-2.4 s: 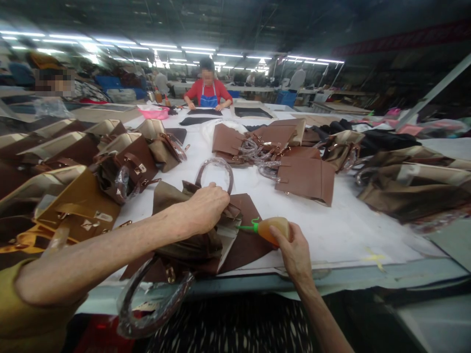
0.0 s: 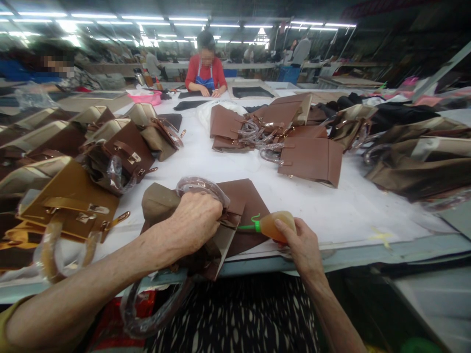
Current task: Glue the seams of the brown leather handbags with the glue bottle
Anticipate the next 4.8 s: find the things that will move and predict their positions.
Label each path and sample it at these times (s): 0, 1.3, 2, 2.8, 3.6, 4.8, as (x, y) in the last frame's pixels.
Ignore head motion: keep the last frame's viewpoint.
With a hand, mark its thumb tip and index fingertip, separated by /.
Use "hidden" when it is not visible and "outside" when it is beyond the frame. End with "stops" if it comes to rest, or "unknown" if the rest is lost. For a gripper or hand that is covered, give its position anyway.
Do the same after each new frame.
glue bottle with green nozzle: (277, 227) (274, 257) (279, 263) (279, 279) (276, 237) outside
brown leather handbag with olive lining: (190, 238) (193, 238) (193, 237) (192, 238) (188, 238) (190, 218)
left hand: (210, 216)/(211, 219) (210, 218)/(210, 217) (211, 215)/(209, 215) (210, 214)/(210, 213) (209, 214)/(211, 213) (199, 187)/(209, 186)
right hand: (279, 219)/(280, 222) (276, 247)/(273, 248) (283, 253)/(275, 256) (284, 271)/(279, 266) (275, 235)/(285, 226) outside/(451, 180)

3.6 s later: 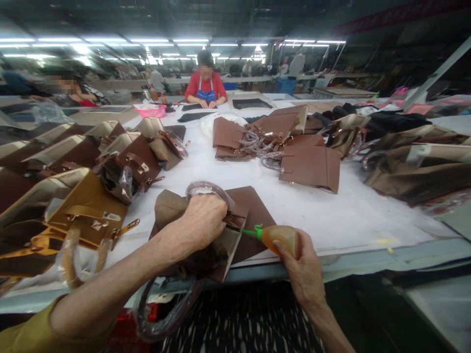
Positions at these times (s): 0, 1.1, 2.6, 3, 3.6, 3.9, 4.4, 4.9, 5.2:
glue bottle with green nozzle: (280, 241) (460, 202) (282, 154) (256, 165) (274, 163) (253, 173) (248, 182) (254, 175) (298, 167)
brown leather handbag with olive lining: (197, 242) (198, 223) hidden (187, 231) (196, 237) (187, 235) (203, 230) (202, 228) (212, 228)
left hand: (216, 219)/(218, 219) (206, 194)/(215, 193) unknown
right hand: (278, 239)/(288, 231) outside/(430, 183) (298, 142)/(273, 148) (271, 152)/(253, 157) (292, 145)/(264, 154) (269, 151)/(251, 158) (264, 163)/(247, 166) (268, 156)/(252, 161) (321, 145)/(286, 155)

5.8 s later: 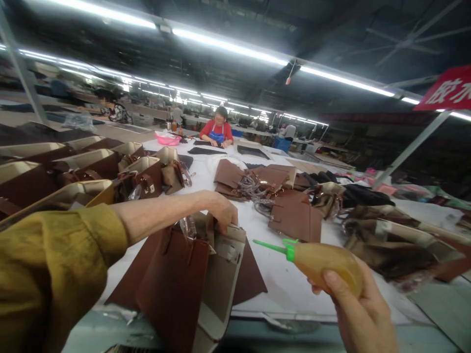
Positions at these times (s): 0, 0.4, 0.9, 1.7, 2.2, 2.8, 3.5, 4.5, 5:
glue bottle with green nozzle: (324, 266) (298, 266) (295, 265) (291, 269) (290, 269) (291, 271) (291, 271) (284, 304) (278, 325)
brown leather handbag with olive lining: (191, 279) (180, 291) (177, 293) (179, 291) (182, 293) (182, 294) (184, 292) (185, 293) (188, 290)
left hand: (222, 234)/(226, 238) (217, 246)/(223, 253) (217, 249)/(221, 252) (215, 246)/(221, 251) (216, 243)/(223, 250) (215, 243)/(221, 248) (216, 243)/(220, 246) (217, 243)/(221, 248) (220, 245)/(224, 246)
right hand: (328, 267)/(330, 251) (299, 270)/(311, 250) (296, 271)/(309, 250) (293, 275)/(306, 255) (294, 271)/(298, 256) (293, 272)/(297, 259) (293, 271)/(298, 257) (284, 306)/(291, 285) (277, 327)/(284, 302)

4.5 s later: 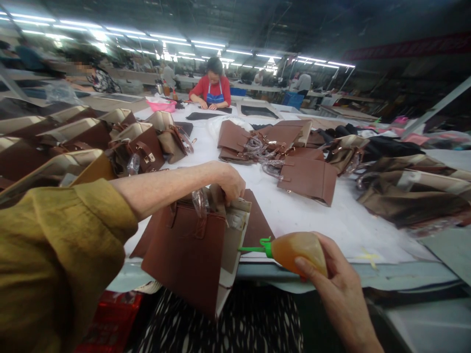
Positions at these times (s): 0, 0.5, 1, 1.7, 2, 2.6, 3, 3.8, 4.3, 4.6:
glue bottle with green nozzle: (297, 254) (290, 270) (291, 273) (290, 237) (280, 232) (280, 232) (279, 237) (277, 248) (276, 253) (276, 260)
brown leather handbag with olive lining: (197, 248) (199, 246) (200, 238) (200, 226) (201, 235) (203, 225) (196, 249) (192, 252) (191, 256) (189, 259)
right hand: (298, 256)/(304, 237) (290, 272)/(296, 252) (295, 266)/(291, 254) (293, 234)/(294, 230) (282, 229)/(286, 224) (282, 229)/(283, 225) (280, 233)/(282, 230) (277, 242)/(279, 239) (277, 246)/(278, 244) (277, 251)/(278, 251)

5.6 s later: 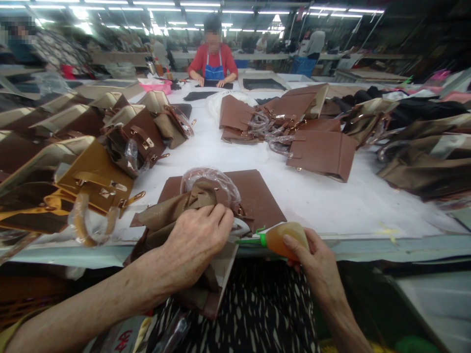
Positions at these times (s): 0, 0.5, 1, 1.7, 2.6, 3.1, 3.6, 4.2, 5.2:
glue bottle with green nozzle: (286, 240) (288, 242) (286, 251) (285, 269) (289, 275) (295, 286) (291, 286) (296, 303) (286, 250)
brown leather handbag with olive lining: (192, 250) (192, 249) (191, 250) (192, 251) (194, 246) (194, 244) (193, 243) (193, 242) (200, 216)
left hand: (211, 232)/(221, 225) (211, 231)/(222, 225) (210, 233)/(221, 227) (213, 231)/(222, 226) (216, 227)/(223, 223) (217, 225)/(223, 219) (216, 223)/(223, 216) (217, 224)/(223, 217) (225, 194)/(230, 192)
right hand: (286, 234)/(288, 230) (289, 235)/(289, 233) (287, 242)/(284, 241) (285, 259)/(280, 254) (291, 268)/(285, 262) (297, 277)/(287, 275) (294, 276)/(282, 281) (301, 293)/(290, 287) (281, 254)/(298, 233)

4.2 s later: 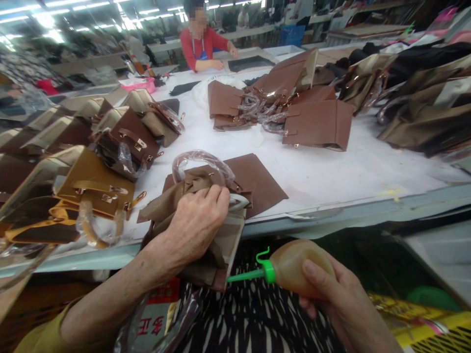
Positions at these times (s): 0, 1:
glue bottle with green nozzle: (300, 269) (287, 223)
brown leather handbag with olive lining: (195, 229) (199, 205)
left hand: (217, 209)/(222, 202) (219, 180)/(225, 178)
right hand: (302, 259)/(295, 256) (282, 228)/(298, 206)

